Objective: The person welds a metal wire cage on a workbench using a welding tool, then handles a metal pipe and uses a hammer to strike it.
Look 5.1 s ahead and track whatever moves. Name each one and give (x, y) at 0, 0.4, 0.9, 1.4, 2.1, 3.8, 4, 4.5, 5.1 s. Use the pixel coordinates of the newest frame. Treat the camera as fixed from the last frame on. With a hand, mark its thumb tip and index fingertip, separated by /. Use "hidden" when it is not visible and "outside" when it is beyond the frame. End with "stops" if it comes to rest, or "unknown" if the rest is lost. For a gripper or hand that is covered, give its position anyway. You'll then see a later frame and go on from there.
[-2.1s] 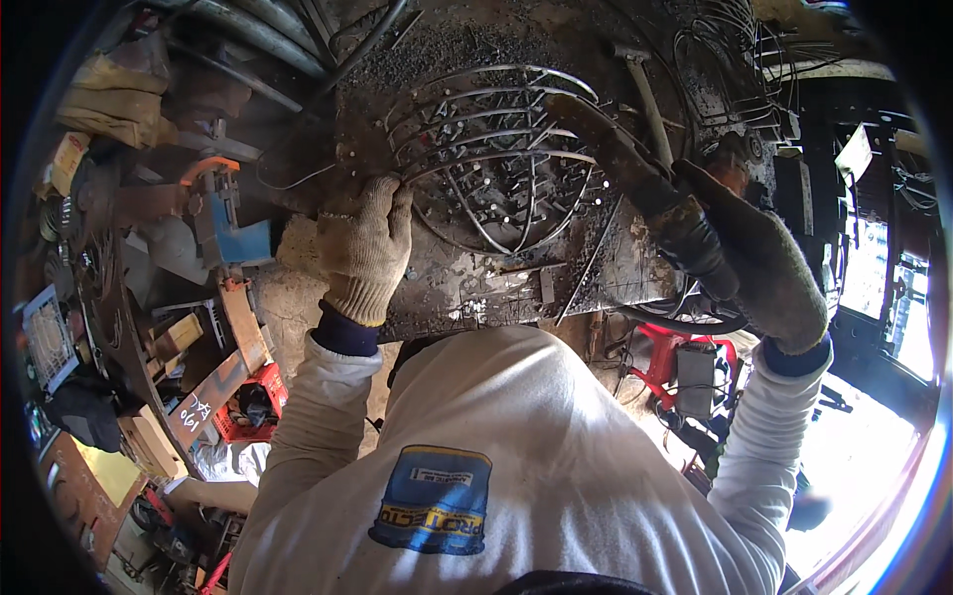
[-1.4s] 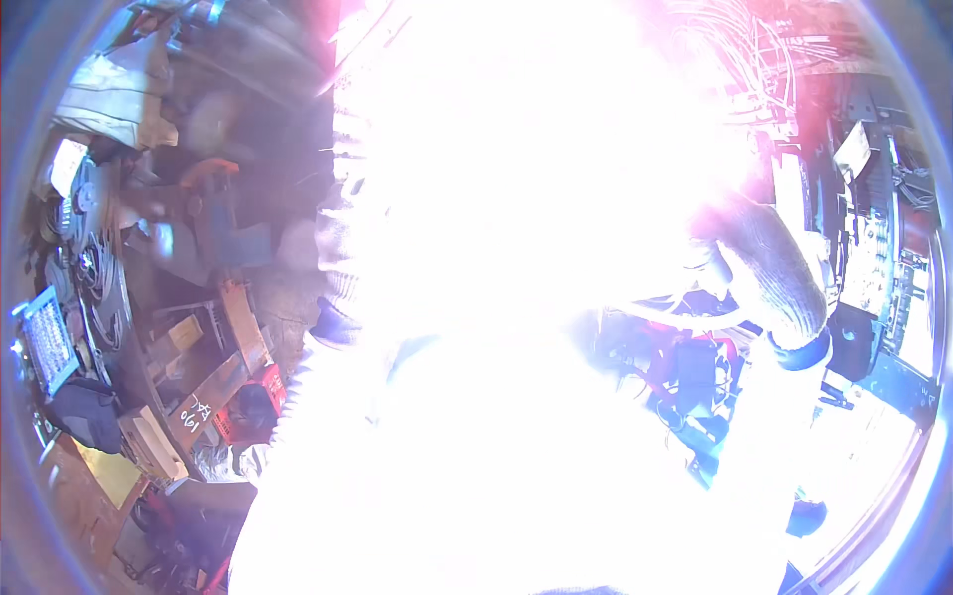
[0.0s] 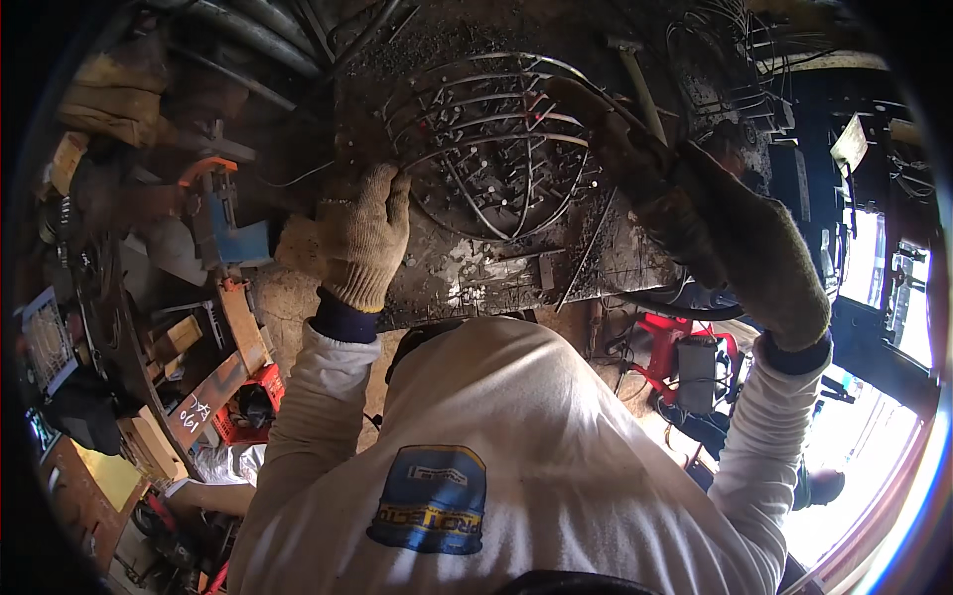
welding electrode holder: (643, 181) (638, 178) (643, 175) (648, 173) (660, 197) (791, 376) (813, 352) (792, 316) (777, 319)
left hand: (403, 179)/(391, 172) (403, 176)/(392, 171) (391, 180)/(382, 163) (410, 164)/(397, 157) (402, 191)/(395, 155) (294, 204)/(277, 194) (311, 199)/(289, 188) (346, 224)/(330, 210) (365, 186)/(357, 168)
right hand: (690, 222)/(671, 149) (695, 214)/(667, 162) (707, 216)/(698, 154) (698, 214)/(680, 158) (696, 219)/(673, 170) (790, 378)/(797, 385) (807, 347)/(810, 355) (795, 314)/(793, 318) (773, 318)/(775, 320)

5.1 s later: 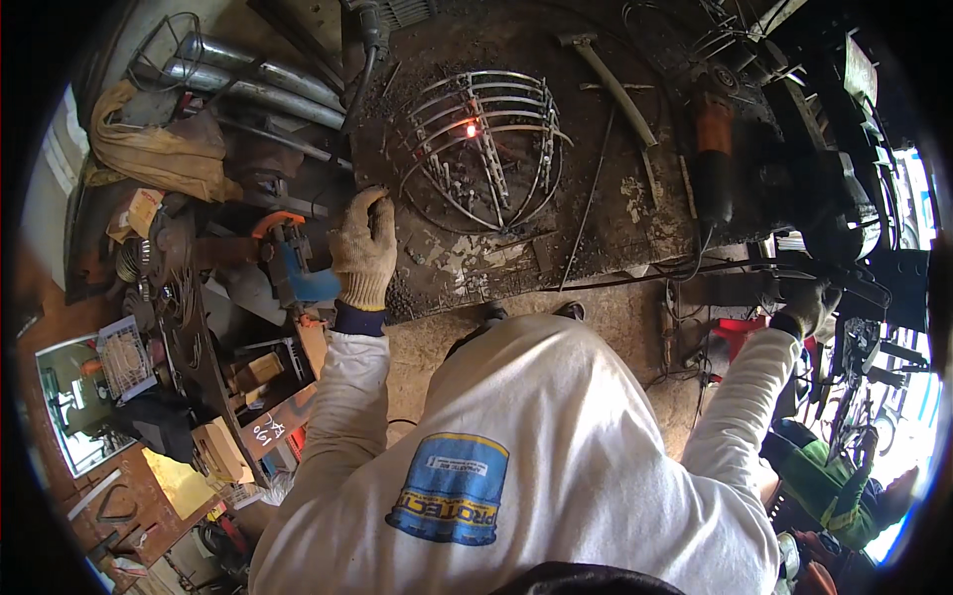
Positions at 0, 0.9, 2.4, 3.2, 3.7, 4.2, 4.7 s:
thin straight metal rod: (588, 201) (588, 201) (593, 201) (569, 206) (452, 234) (491, 191) (499, 194)
left hand: (385, 200)/(378, 188) (407, 193)/(399, 191) (426, 224)/(415, 207) (524, 342)/(520, 297) (460, 390)/(443, 354) (511, 349)/(494, 294) (518, 340)/(506, 291)
right hand: (827, 274)/(832, 278) (567, 150)/(570, 145) (572, 209)/(597, 172) (626, 202)/(617, 176) (560, 155)/(564, 146) stops

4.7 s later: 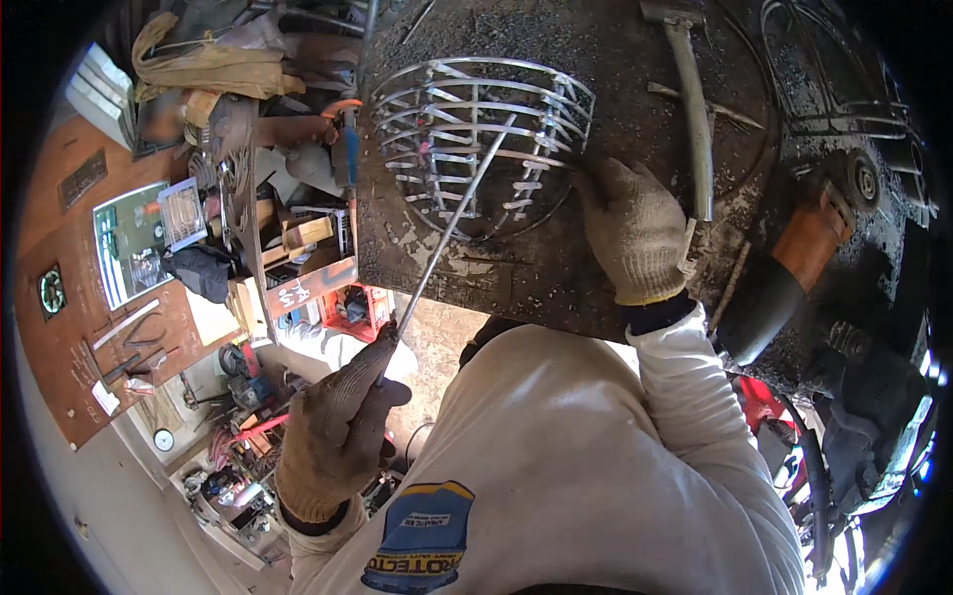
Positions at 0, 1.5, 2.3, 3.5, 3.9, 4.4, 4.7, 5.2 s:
thin straight metal rod: (454, 223) (468, 224) (457, 228) (461, 224) (459, 210) stops
left hand: (380, 394)/(393, 346) (400, 393)/(406, 339) (386, 390)/(400, 338) (398, 391)/(404, 343) (396, 376)/(401, 332) (403, 373)/(404, 329) (407, 364)/(409, 323) (403, 329)/(414, 299)
right hand: (580, 173)/(589, 164) (594, 179)/(605, 174) (596, 199)/(606, 185) (584, 177)/(590, 169) (581, 171)/(589, 161) (577, 159)/(588, 150) (584, 181)/(603, 151) (750, 451)/(775, 454)

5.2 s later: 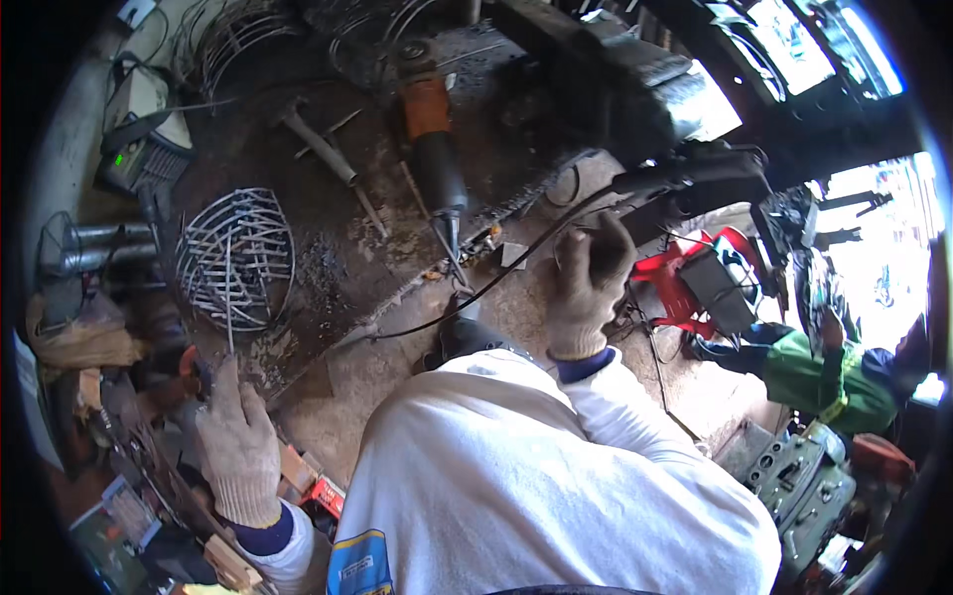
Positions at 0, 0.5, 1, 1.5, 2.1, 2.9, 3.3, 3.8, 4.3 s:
welding electrode holder: (697, 168) (690, 156) (696, 166) (413, 119) (349, 238) (366, 232) (367, 234) (376, 230) (367, 214)
thin straight metal rod: (229, 290) (229, 301) (227, 303) (224, 305) (233, 298) (234, 298) (240, 309) (241, 310) (240, 301)
left hand: (244, 391)/(235, 362) (246, 379)/(237, 354) (255, 375)/(240, 364) (258, 380)/(240, 360) (268, 409)/(242, 370) (262, 410)/(243, 375) (269, 427)/(253, 398) (269, 426)/(256, 401) (268, 412)/(249, 386)
right hand: (564, 234)/(597, 214) (618, 161)/(627, 164) (687, 167)/(689, 143) (458, 218)/(459, 157) (395, 292)/(375, 273) (397, 299)/(384, 290) (408, 270)/(382, 276) (418, 257)/(389, 275) (402, 249)/(384, 271)

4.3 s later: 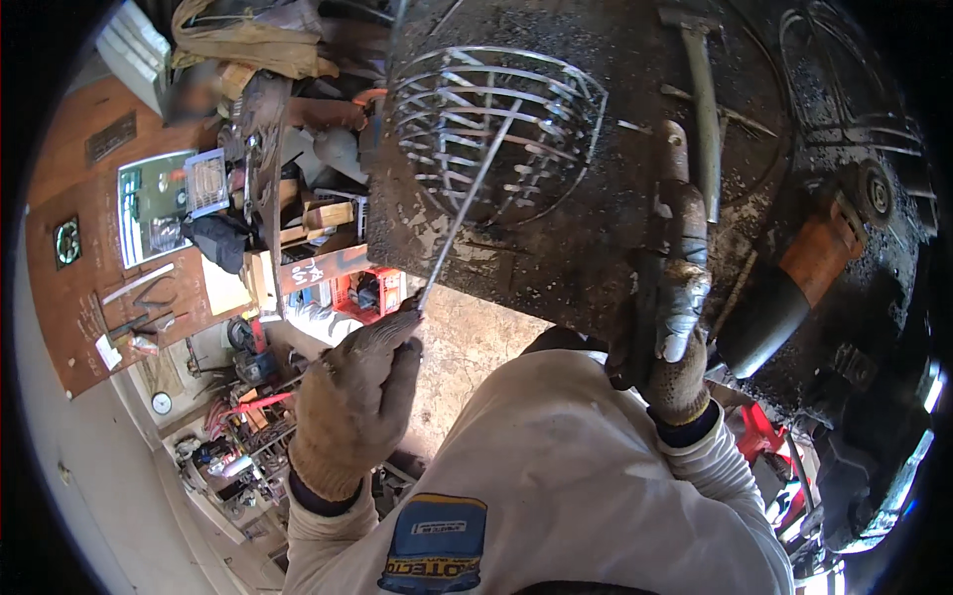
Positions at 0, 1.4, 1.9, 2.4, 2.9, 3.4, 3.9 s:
welding electrode holder: (681, 253) (626, 250) (615, 244) (609, 241) (602, 243) (627, 258) (655, 275)
left hand: (408, 356)/(409, 320) (415, 348)/(414, 303) (415, 347)/(415, 302) (418, 341)/(415, 298) (415, 344)/(416, 297) (407, 343)/(413, 306) (408, 339)/(416, 298)
right hand: (665, 303)/(632, 293) (622, 301)/(612, 274) (623, 288)/(601, 267) (606, 295)/(601, 265) (588, 306)/(603, 258) (585, 304)/(592, 260) (633, 326)/(611, 280)

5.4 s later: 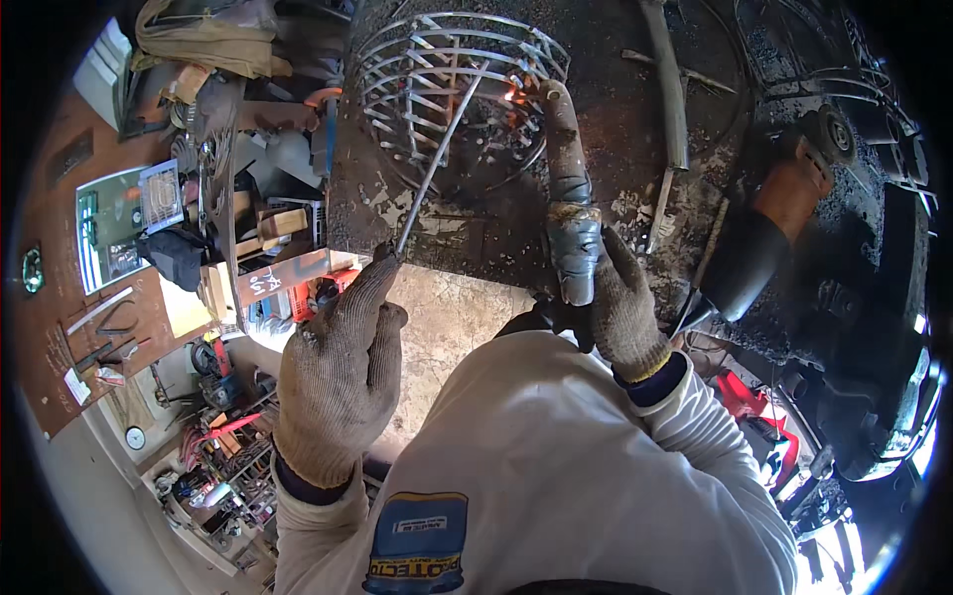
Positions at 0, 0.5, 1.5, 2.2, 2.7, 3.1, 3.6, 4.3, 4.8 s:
welding electrode holder: (570, 205) (551, 205) (631, 203) (569, 203) (566, 205) (575, 217) (569, 235) (575, 208) (562, 204)
thin straight metal rod: (439, 155) (440, 155) (438, 161) (441, 153) (440, 156) (416, 205) (426, 183) (441, 154) (440, 155)
left hand: (389, 315)/(388, 263) (391, 316)/(388, 265) (390, 318)/(388, 262) (388, 317)/(388, 263) (388, 317)/(388, 263) (390, 317)/(388, 270) (381, 315)/(380, 284) (387, 314)/(387, 258) (389, 315)/(386, 260)
right hand: (577, 248)/(567, 227) (577, 249)/(566, 219) (619, 246)/(601, 211) (591, 235)/(574, 219) (583, 237)/(567, 222) (597, 239)/(570, 229) (594, 242)/(570, 220) (590, 251)/(582, 225) (586, 236)/(570, 221)

